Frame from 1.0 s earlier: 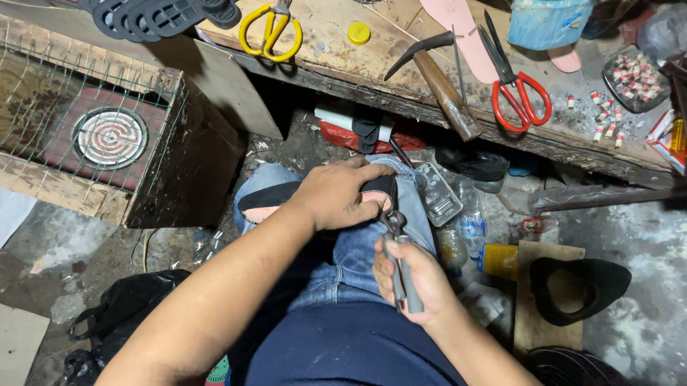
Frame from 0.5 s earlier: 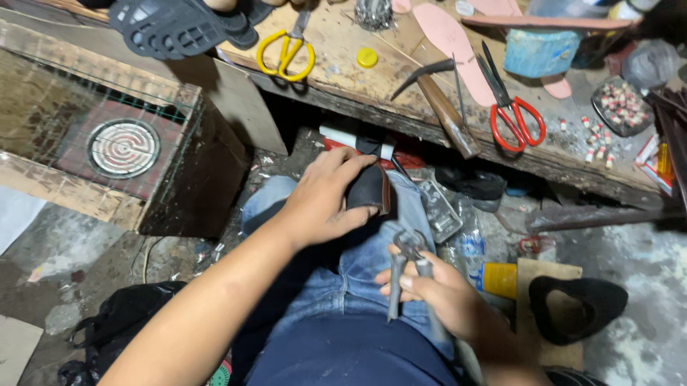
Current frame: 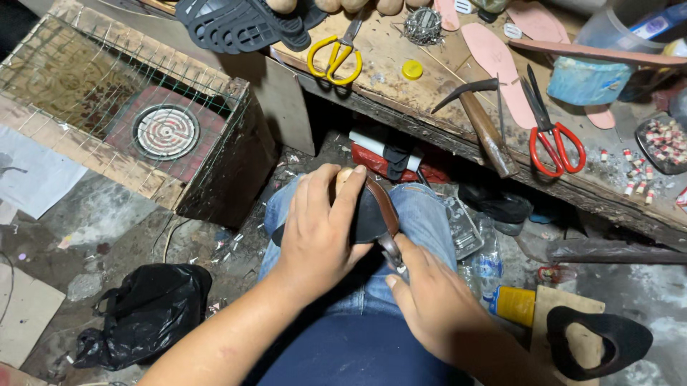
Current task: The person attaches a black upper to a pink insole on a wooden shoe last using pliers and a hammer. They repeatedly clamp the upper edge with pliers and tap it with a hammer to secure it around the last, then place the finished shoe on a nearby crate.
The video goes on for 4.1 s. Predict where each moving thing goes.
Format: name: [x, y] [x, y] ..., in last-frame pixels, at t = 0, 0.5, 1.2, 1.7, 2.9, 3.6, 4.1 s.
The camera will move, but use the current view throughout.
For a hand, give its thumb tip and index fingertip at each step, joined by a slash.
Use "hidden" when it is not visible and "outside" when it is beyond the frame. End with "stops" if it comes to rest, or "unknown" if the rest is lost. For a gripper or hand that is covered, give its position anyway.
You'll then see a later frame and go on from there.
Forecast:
black shoe upper on wooden last: [360, 212] [355, 207] [312, 213] [308, 218] [298, 254] [334, 239] [348, 243]
metal pliers: [393, 255] [389, 248] [364, 267] [369, 243] [412, 301] stops
left hand: [367, 242]/[360, 166] [362, 237]/[344, 160] [334, 236]/[294, 159] [316, 242]/[289, 169] [285, 287]/[304, 193] [331, 240]/[341, 211] [350, 256]/[351, 226]
right hand: [391, 279]/[401, 236] [382, 255]/[396, 237] [359, 289]/[357, 237] [352, 260]/[361, 235] [377, 249]/[367, 211] [379, 223]/[376, 188] [375, 231]/[369, 194]

